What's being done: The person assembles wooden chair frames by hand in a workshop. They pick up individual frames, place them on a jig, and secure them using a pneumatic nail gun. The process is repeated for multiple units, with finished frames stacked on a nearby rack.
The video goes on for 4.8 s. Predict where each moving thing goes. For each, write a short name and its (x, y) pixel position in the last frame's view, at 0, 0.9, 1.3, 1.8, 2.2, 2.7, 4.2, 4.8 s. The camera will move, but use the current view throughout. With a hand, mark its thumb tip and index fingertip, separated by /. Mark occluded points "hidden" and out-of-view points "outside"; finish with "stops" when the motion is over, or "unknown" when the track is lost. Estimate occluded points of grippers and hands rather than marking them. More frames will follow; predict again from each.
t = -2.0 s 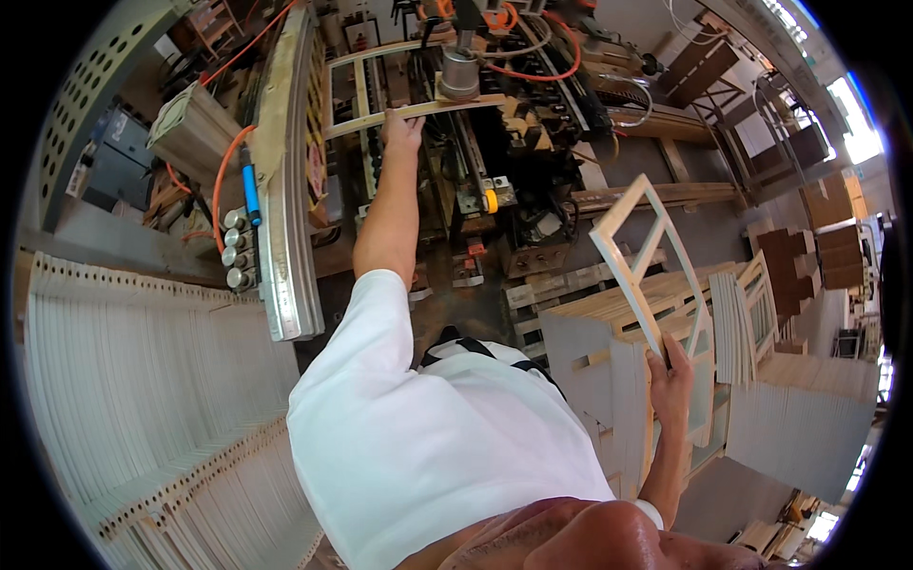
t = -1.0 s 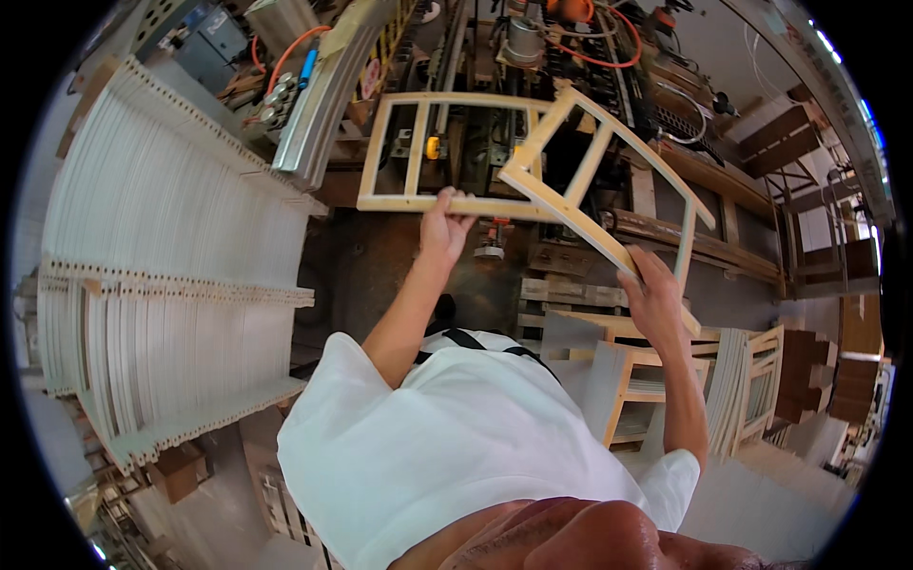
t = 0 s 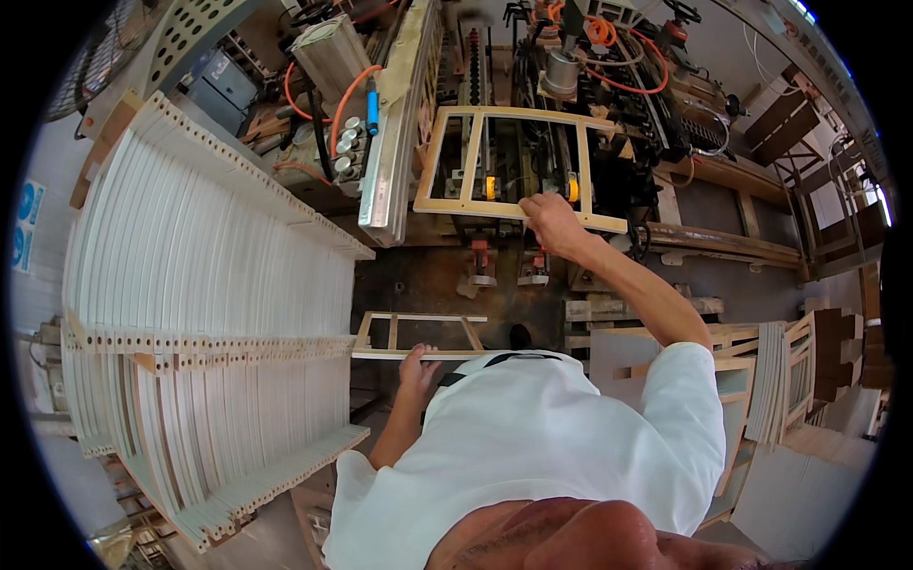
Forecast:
light wooden chair frame: (421, 335) (439, 344) (447, 351) (448, 351) (443, 339) (420, 331) (124, 365) hidden
light wooden chair frame: (518, 164) (510, 109) (502, 81) (495, 77) (489, 75) (482, 74) (512, 79) (512, 79)
left hand: (421, 347)/(423, 346) (436, 348)/(439, 349) (441, 356)/(445, 356) (447, 352)/(451, 352) (450, 343)/(451, 342) (457, 350)/(453, 349) (130, 473)/(135, 458) (439, 398)/(443, 401)
right hand: (531, 222)/(526, 207) (526, 147)/(524, 143) (520, 111)/(518, 108) (516, 101)/(514, 98) (516, 98)/(514, 94) (512, 95)/(511, 93) (559, 278)/(560, 268) (669, 432)/(686, 429)

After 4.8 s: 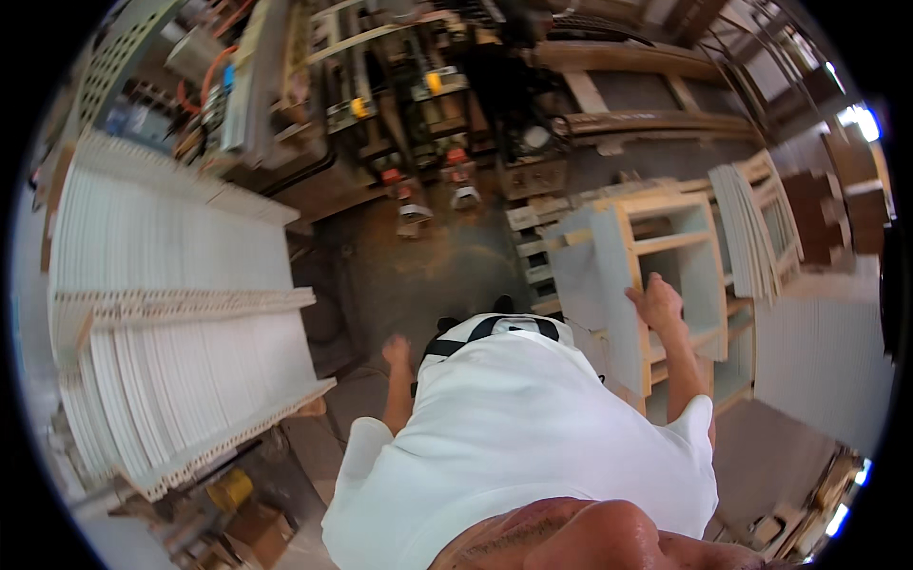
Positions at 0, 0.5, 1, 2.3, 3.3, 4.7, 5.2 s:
light wooden chair frame: (374, 23) (374, 23) (374, 23) (378, 30) (368, 42) (389, 203) (356, 274)
light wooden chair frame: (676, 282) (687, 258) (646, 155) (568, 78) (581, 110) (357, 78) (357, 44)
left hand: (398, 333)/(403, 335) (369, 167)/(371, 166) (363, 58)/(371, 63) (359, 56)/(362, 56) (374, 62)/(378, 60) (387, 243)/(388, 234) (366, 287)/(368, 285)
right hand: (631, 292)/(652, 286) (669, 309)/(678, 295) (646, 237)/(653, 214) (598, 157)/(604, 136) (627, 184)/(627, 163) (416, 126)/(405, 115) (397, 70)/(397, 68)

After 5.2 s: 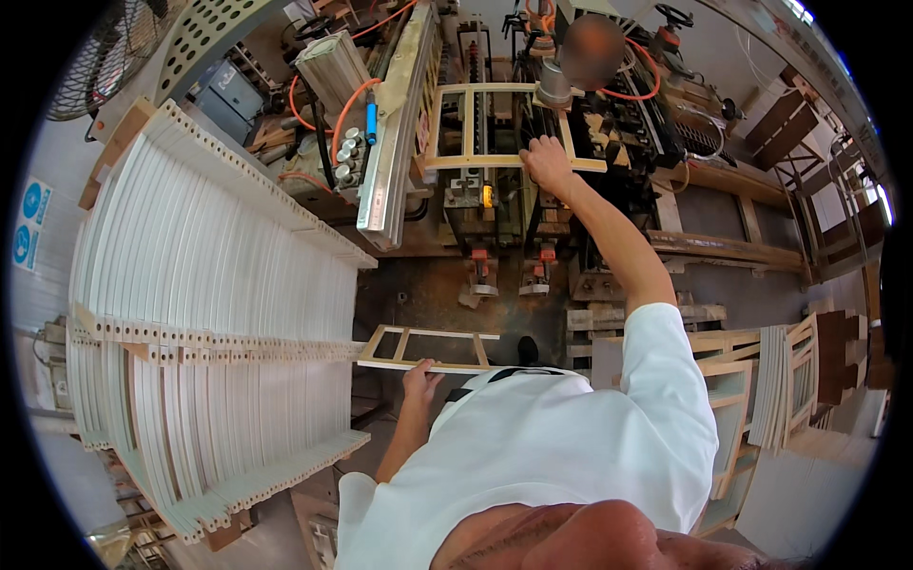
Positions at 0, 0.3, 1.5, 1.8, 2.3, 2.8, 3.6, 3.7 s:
light wooden chair frame: (425, 349) (432, 353) (451, 341) (441, 336) (373, 367) (210, 521) (112, 386) (112, 386)
light wooden chair frame: (509, 128) (503, 100) (492, 86) (495, 84) (501, 88) (509, 121) stops
left hand: (429, 361)/(430, 358) (430, 365)/(432, 364) (460, 352)/(457, 352) (461, 354)/(455, 356) (414, 429)/(399, 419) outside/(170, 560) (150, 475)/(153, 458) (163, 477)/(166, 462)
right hand: (531, 162)/(531, 159) (521, 131)/(522, 126) (514, 105)/(513, 103) (515, 106)/(515, 103) (512, 105)/(515, 100) (448, 160)/(446, 152) (577, 323)/(579, 315) (585, 330)/(587, 321)

